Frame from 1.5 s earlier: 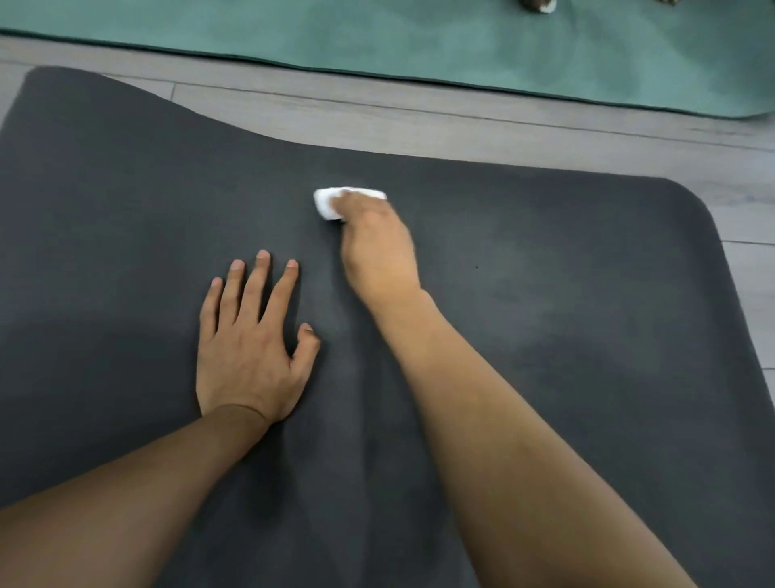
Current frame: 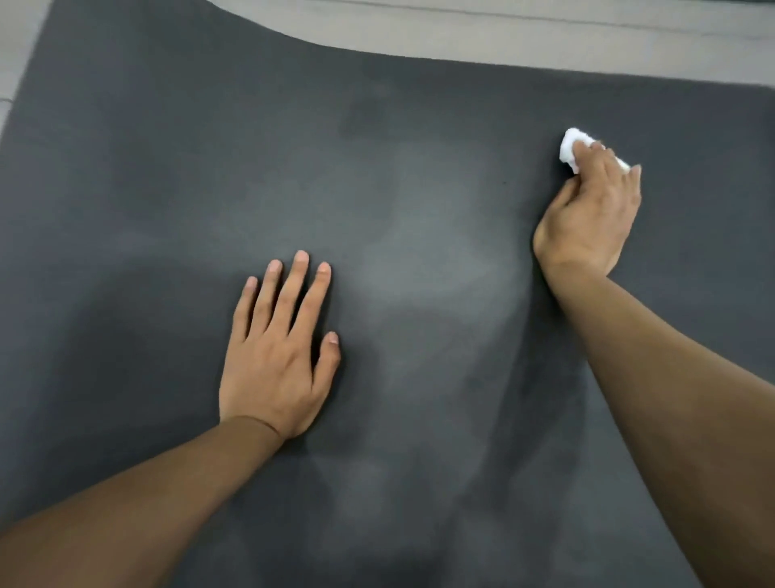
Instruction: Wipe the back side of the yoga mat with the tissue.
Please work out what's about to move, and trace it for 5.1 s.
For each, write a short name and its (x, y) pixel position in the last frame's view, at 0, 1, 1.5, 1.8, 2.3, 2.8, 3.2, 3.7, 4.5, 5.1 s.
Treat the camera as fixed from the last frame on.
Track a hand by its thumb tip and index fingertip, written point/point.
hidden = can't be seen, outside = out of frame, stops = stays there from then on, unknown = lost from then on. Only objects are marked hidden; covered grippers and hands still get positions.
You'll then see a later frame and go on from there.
white tissue: (586, 148) (333, 171) (548, 191) (355, 206) (329, 221) (582, 252) (582, 251) (568, 243) (603, 289) (606, 289)
left hand: (326, 330)/(317, 267) (326, 329)/(315, 268) (325, 329)/(314, 265) (324, 329)/(314, 268) (324, 328)/(314, 266) (323, 333)/(316, 267) (328, 369)/(330, 302) (316, 354)/(310, 282) (315, 353)/(310, 284) (312, 472)/(323, 334)
right hand: (588, 185)/(579, 148) (354, 204)/(325, 178) (542, 227)/(523, 199) (367, 233)/(343, 202) (338, 257)/(318, 227) (588, 296)/(585, 243) (586, 295)/(584, 241) (576, 294)/(554, 260) (603, 325)/(603, 282) (610, 335)/(591, 298)

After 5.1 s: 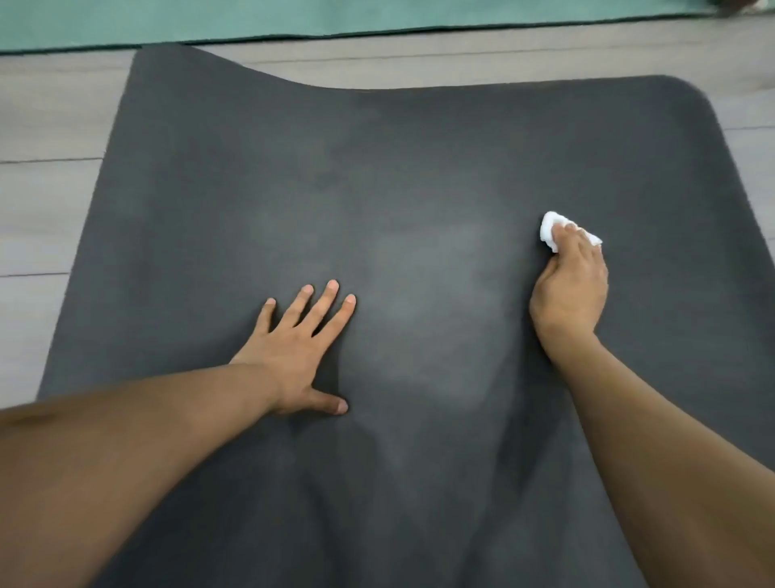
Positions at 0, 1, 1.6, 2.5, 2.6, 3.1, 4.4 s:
white tissue: (563, 230) (371, 256) (364, 271) (385, 285) (509, 271) (382, 299) (500, 315)
left hand: (353, 404)/(350, 292) (355, 403)/(347, 294) (355, 403)/(347, 295) (356, 439)/(367, 337) (357, 439)/(368, 336) (357, 436)/(367, 336) (345, 514)/(375, 377)
right hand: (573, 265)/(554, 242) (386, 281)/(365, 253) (375, 293)/(358, 269) (404, 307)/(381, 279) (517, 299)/(497, 271) (395, 326)/(379, 295) (500, 355)/(480, 332)

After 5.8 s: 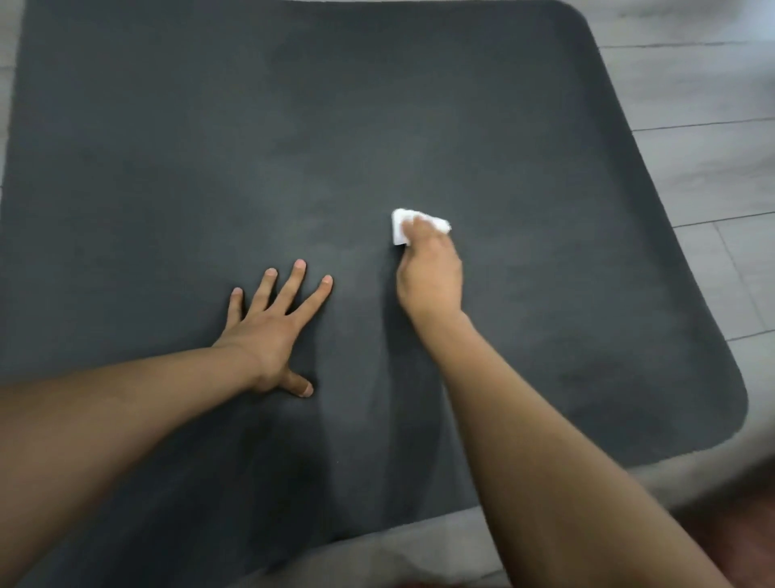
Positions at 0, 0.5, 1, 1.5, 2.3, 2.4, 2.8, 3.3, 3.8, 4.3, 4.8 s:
white tissue: (414, 224) (517, 233) (391, 251) (337, 290) (482, 296) (535, 294) (400, 339) (355, 382) (412, 376) (566, 393) (543, 389)
left hand: (316, 391)/(325, 271) (313, 388)/(316, 307) (296, 431)/(317, 311) (297, 432)/(317, 310) (297, 436)/(319, 309) (297, 434)/(319, 308) (295, 428)/(335, 346) (294, 430)/(328, 362) (287, 428)/(323, 375) (302, 439)/(323, 378) (302, 443)/(319, 379)
right hand: (417, 248)/(405, 233) (522, 265)/(507, 244) (405, 271)/(381, 252) (348, 315)/(329, 283) (480, 311)/(469, 290) (540, 326)/(524, 303) (408, 362)/(390, 336) (355, 420)/(340, 384) (421, 406)/(407, 380) (565, 413)/(555, 390) (554, 421)/(544, 389)

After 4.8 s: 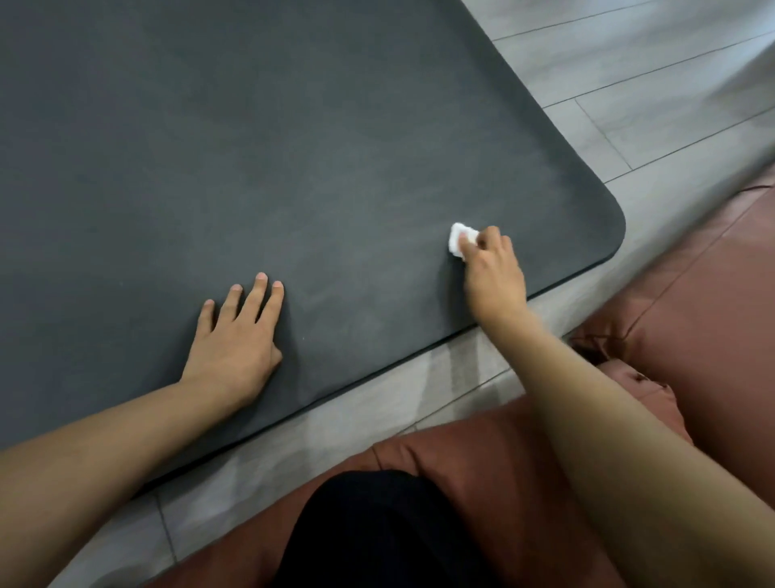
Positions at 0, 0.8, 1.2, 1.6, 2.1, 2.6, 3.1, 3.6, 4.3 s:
white tissue: (463, 240) (450, 263) (376, 320) (489, 260) (366, 325) (291, 311) (346, 229) (208, 202) (154, 67)
left hand: (270, 335)/(270, 277) (274, 337)/(274, 276) (270, 334)/(272, 278) (276, 338)/(274, 280) (276, 351)/(275, 298) (284, 372)/(274, 301) (252, 300)/(254, 270) (195, 205)/(185, 212) (65, 115)/(43, 85)
right hand: (477, 260)/(465, 243) (461, 282)/(452, 274) (388, 322)/(386, 315) (507, 270)/(507, 265) (395, 338)/(385, 333) (308, 326)/(298, 323) (356, 236)/(354, 230) (233, 190)/(231, 169) (167, 56)/(159, 51)

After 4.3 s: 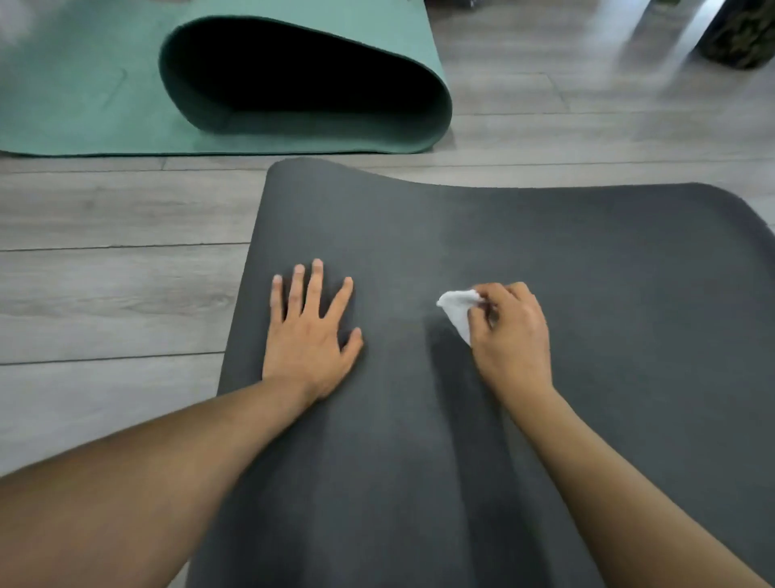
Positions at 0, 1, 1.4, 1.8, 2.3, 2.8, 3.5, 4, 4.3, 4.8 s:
white tissue: (461, 309) (316, 192) (482, 196) (479, 196) (268, 193) (399, 196) (470, 219) (467, 220) (352, 208) (491, 226)
left hand: (354, 328)/(340, 285) (352, 346)/(338, 296) (349, 331)/(340, 288) (311, 296)/(297, 252) (313, 284)/(289, 248) (313, 292)/(296, 249) (305, 291)/(294, 261) (304, 361)/(293, 310) stops
right hand: (482, 306)/(472, 294) (322, 206)/(316, 210) (486, 218)/(480, 204) (484, 214)/(477, 211) (274, 213)/(263, 205) (405, 216)/(400, 205) (478, 241)/(473, 225) (480, 242)/(469, 229) (358, 216)/(348, 213) (498, 252)/(483, 246)

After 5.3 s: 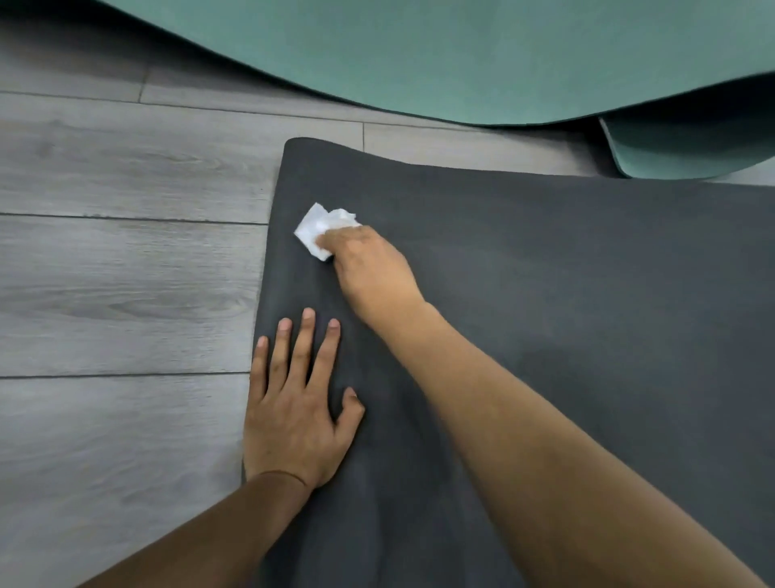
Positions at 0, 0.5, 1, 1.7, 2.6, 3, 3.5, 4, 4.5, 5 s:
white tissue: (323, 228) (318, 234) (547, 282) (541, 273) (454, 270) (376, 288) (338, 296) (588, 318) (425, 330) (549, 338)
left hand: (345, 390)/(328, 325) (344, 388)/(322, 329) (341, 389)/(328, 323) (331, 479)/(315, 406) (332, 476)/(315, 403) (330, 476)/(315, 404) (329, 475)/(312, 404) (329, 475)/(313, 403) (326, 476)/(312, 405) (320, 498)/(309, 456)
right hand: (346, 254)/(327, 243) (338, 266)/(315, 249) (552, 318)/(547, 288) (551, 305)/(538, 281) (461, 291)/(452, 269) (391, 325)/(380, 310) (358, 329)/(340, 308) (593, 355)/(575, 329) (427, 365)/(417, 344) (560, 374)/(551, 346)

